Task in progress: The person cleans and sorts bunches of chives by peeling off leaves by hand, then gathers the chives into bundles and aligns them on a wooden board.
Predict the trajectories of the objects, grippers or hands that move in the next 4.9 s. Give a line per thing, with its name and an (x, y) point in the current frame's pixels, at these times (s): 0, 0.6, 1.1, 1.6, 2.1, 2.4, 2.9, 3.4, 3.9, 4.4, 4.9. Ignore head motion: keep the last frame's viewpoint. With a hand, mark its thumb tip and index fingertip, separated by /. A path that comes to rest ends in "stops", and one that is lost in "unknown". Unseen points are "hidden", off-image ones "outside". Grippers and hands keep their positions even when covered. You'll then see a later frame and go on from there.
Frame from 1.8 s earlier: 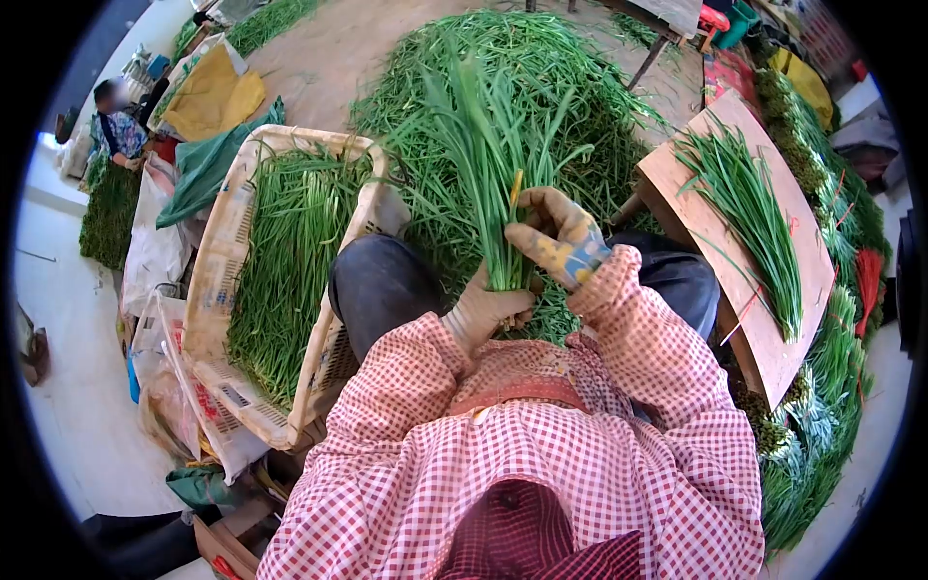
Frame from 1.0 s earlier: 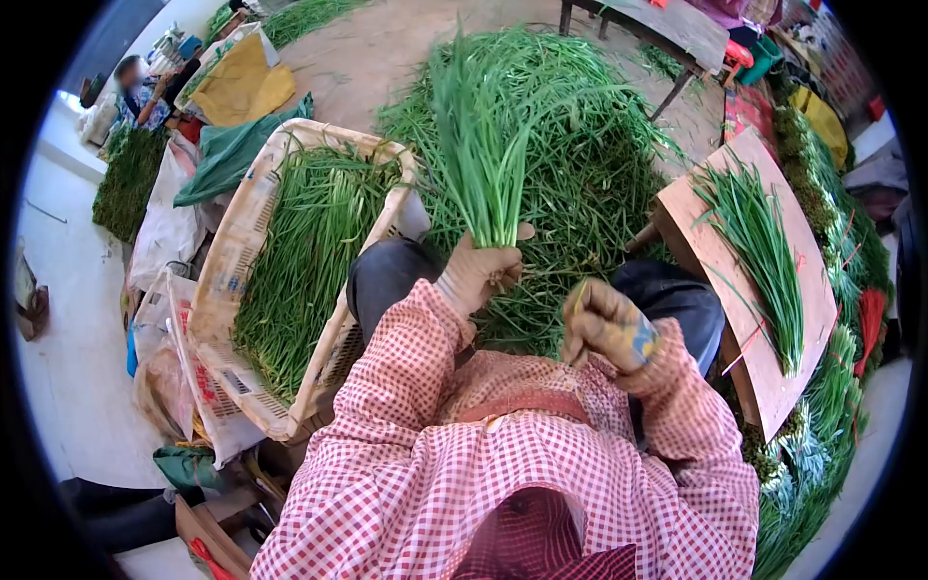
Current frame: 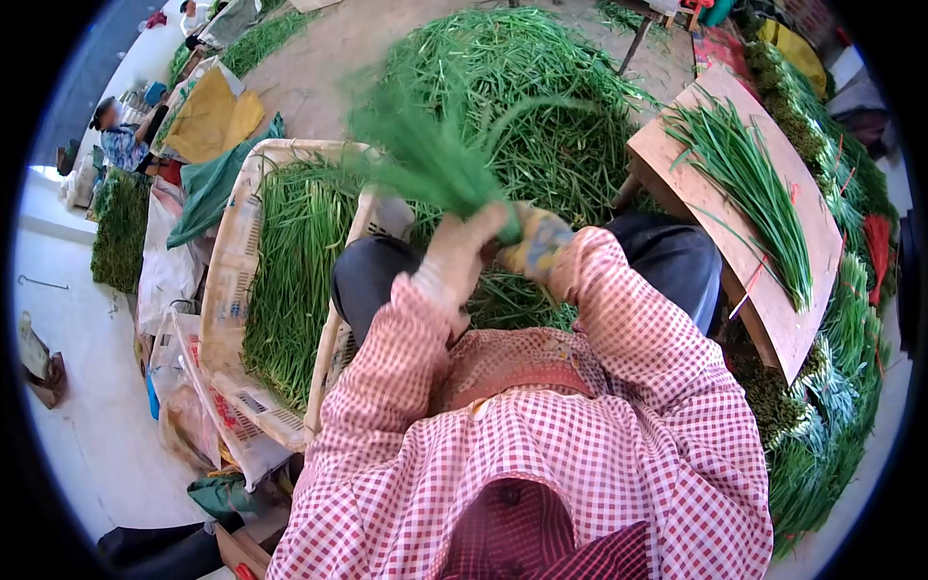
bunch of green chives: (439, 167) (438, 112) (708, 70) (640, 100) (523, 116) (505, 119) (477, 113) (503, 134) (470, 117) (451, 116) (422, 136)
left hand: (495, 210)/(494, 206) (509, 117)/(501, 125) (733, 154)/(721, 126) (665, 117)/(667, 116) (564, 133)/(563, 98) (544, 132)/(539, 102) (511, 111)/(497, 74) (529, 133)/(522, 108) (500, 117)/(487, 92) (467, 100)/(452, 87) (439, 125)/(417, 97)
right hand: (499, 254)/(498, 211) (592, 295)/(609, 237) (704, 111)/(727, 79) (624, 83)/(617, 73) (621, 252)/(609, 178) (581, 251)/(579, 224) (603, 312)/(601, 300) (593, 247)/(584, 220) (597, 260)/(601, 235) (593, 241)/(599, 234) (597, 280)/(599, 263)

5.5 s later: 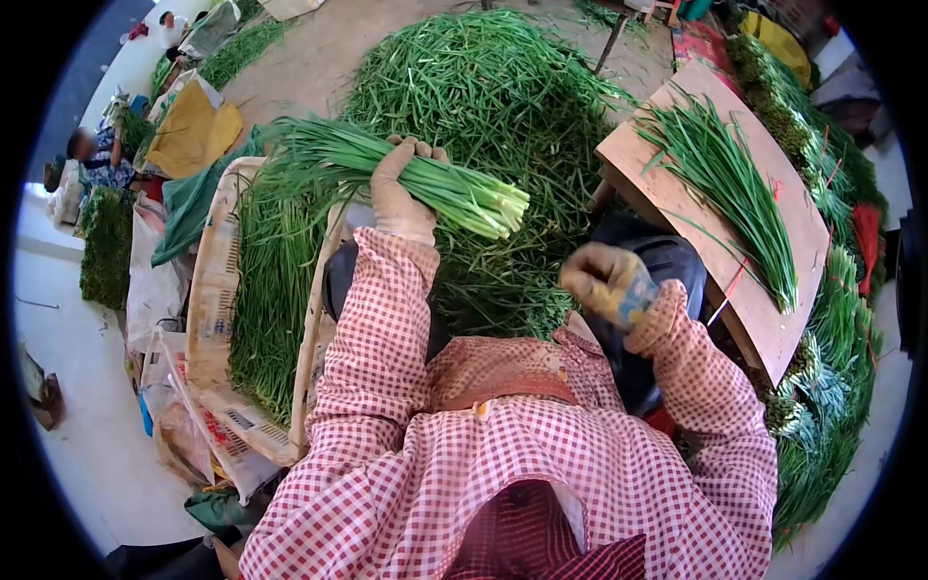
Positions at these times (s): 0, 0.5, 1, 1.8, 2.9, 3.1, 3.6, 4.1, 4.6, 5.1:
bunch of green chives: (392, 167) (399, 169) (381, 161) (463, 183) (647, 203) (701, 201) (746, 206) (742, 195) (745, 193) (755, 201)
left hand: (411, 144)/(401, 140) (404, 147)/(392, 142) (411, 143)/(414, 149) (475, 213)/(515, 214) (649, 168)/(668, 171) (672, 130)/(679, 133) (699, 65)/(679, 50) (756, 282)/(791, 246) (746, 271)/(778, 245) (744, 265)/(762, 244)
right hand: (563, 286)/(562, 279) (528, 249)/(538, 262) (491, 252)/(518, 163) (507, 272)/(499, 275) (692, 283)/(703, 248) (751, 278)/(749, 254) (790, 287)/(791, 256) (776, 298)/(789, 258) (758, 287)/(796, 248) (763, 287)/(789, 246)

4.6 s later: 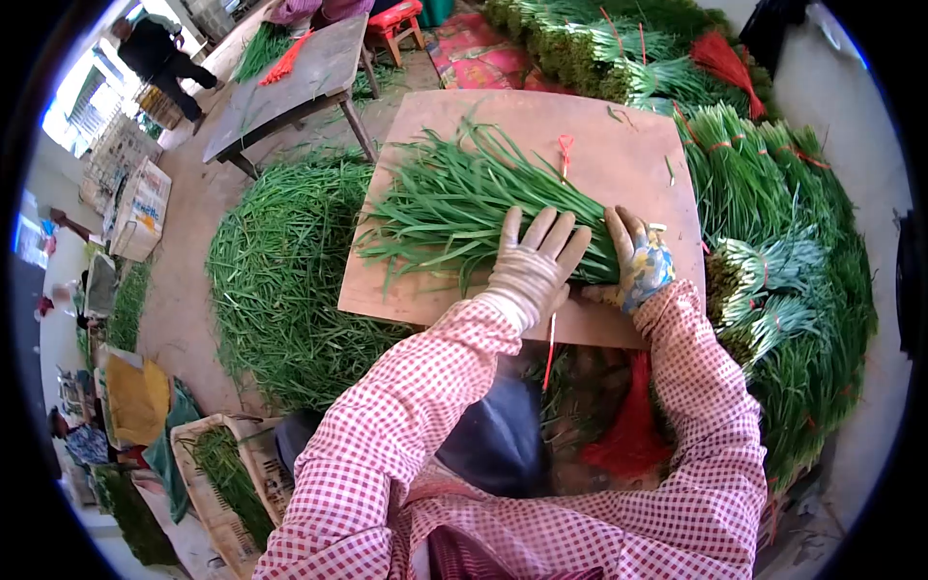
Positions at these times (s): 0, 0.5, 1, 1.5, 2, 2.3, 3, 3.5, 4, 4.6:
bunch of green chives: (493, 225) (508, 224) (513, 226) (505, 227) (497, 219) (499, 217) (486, 214) (494, 223) (494, 223) (491, 210)
left hand: (566, 288)/(584, 230) (550, 294)/(554, 256) (526, 215)/(508, 208) (292, 194)/(287, 189) (474, 277)/(445, 214) (484, 247)/(460, 233) (390, 177)/(383, 172) (540, 303)/(535, 296) (360, 296)/(367, 283) (432, 162)/(417, 155)
right hand: (596, 288)/(613, 208) (601, 285)/(599, 218) (604, 284)/(600, 217) (602, 285)/(603, 212) (601, 276)/(606, 201) (599, 268)/(605, 202) (601, 272)/(602, 202) (595, 303)/(591, 221) (563, 374)/(561, 294) (597, 285)/(584, 195)

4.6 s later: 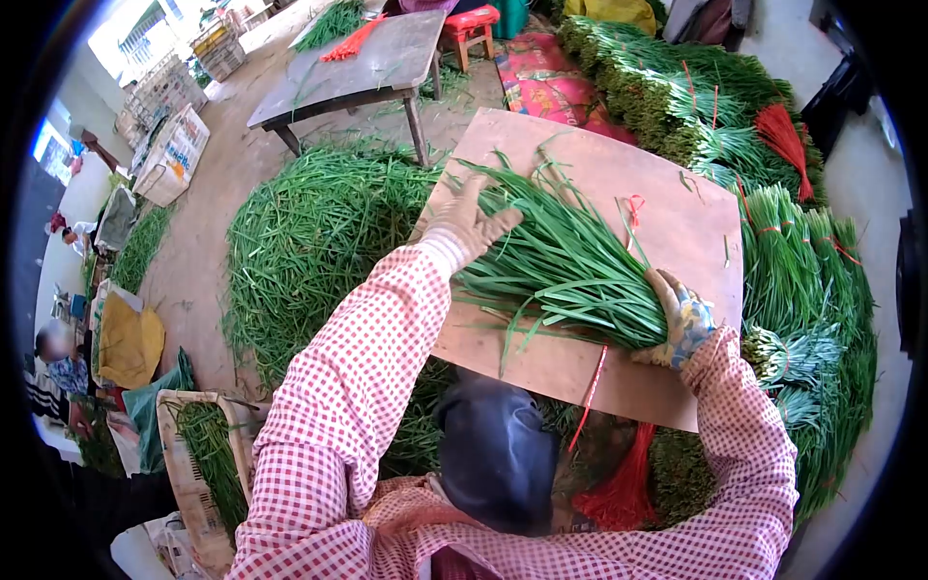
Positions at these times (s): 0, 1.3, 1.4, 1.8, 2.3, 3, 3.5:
left hand: (508, 198)/(489, 184) (485, 188)/(490, 165) (472, 186)/(473, 177) (413, 258)/(412, 229) (409, 248)/(403, 240) (364, 263)/(358, 237) (421, 283)/(414, 271)

